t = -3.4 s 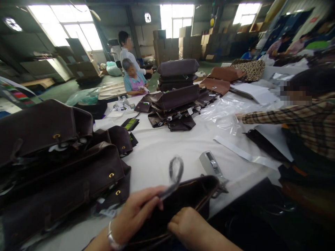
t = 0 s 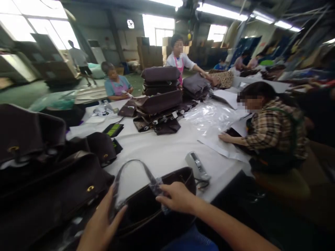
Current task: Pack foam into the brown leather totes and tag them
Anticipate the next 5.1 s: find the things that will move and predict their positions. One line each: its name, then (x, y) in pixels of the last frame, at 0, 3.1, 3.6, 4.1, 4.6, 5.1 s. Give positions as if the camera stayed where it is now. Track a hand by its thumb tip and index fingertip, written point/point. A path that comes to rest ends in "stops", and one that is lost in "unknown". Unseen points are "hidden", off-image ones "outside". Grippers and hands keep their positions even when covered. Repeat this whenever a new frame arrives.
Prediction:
brown leather tote bag: (152, 213) (145, 232) (144, 226) (148, 232) (157, 227) (159, 231)
left hand: (120, 207)/(111, 185) (159, 226)/(161, 229) (140, 247)/(139, 191) (142, 234)/(143, 221) (150, 231)/(144, 201) (152, 222)/(142, 213)
right hand: (158, 199)/(161, 195) (178, 223)/(165, 220) (173, 216)/(165, 214) (167, 220)/(151, 195) (165, 211)/(147, 194) (158, 206)/(157, 202)

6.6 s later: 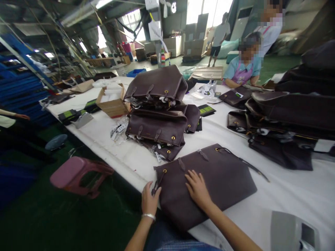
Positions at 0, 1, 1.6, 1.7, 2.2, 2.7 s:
brown leather tote bag: (207, 185) (197, 181) stops
left hand: (159, 187)/(153, 182) (149, 185)/(151, 190) (151, 190)/(154, 194) (151, 190)/(153, 196) (143, 199)/(141, 210) (135, 209)/(132, 221)
right hand: (188, 183)/(185, 175) (170, 180)/(171, 169) unknown

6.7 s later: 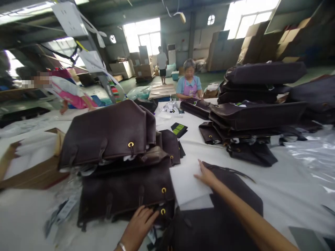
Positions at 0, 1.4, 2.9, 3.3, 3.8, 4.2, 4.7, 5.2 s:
brown leather tote bag: (220, 213) (216, 228) (213, 228) stops
white foam sheet: (198, 203) outside outside outside outside outside outside outside
white foam sheet: (188, 181) (189, 197) stops
left hand: (148, 221)/(160, 212) outside outside outside outside outside outside outside
right hand: (196, 174)/(199, 160) outside outside outside outside outside outside outside

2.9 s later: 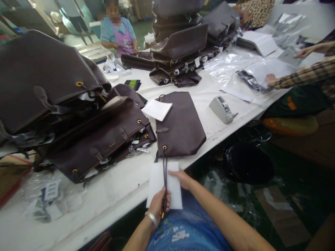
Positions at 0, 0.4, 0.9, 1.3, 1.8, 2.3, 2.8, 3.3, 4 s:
white foam sheet: (165, 185) (162, 183) (161, 183) (164, 183) (163, 183) (162, 181) (160, 183) (160, 177) (158, 175)
left hand: (165, 185)/(169, 194) (165, 186)/(167, 197) (152, 173)/(146, 169) (164, 183)/(163, 177) (161, 182)/(158, 176) (161, 179)/(161, 176) (159, 182)/(160, 178) (157, 183)/(155, 169) (154, 183)/(155, 168)
right hand: (168, 171)/(167, 171) (163, 173)/(164, 170) (163, 172)/(165, 169) (164, 173)/(166, 169) (171, 167)/(163, 168) (163, 169)/(162, 168) (160, 166)/(159, 167) unknown

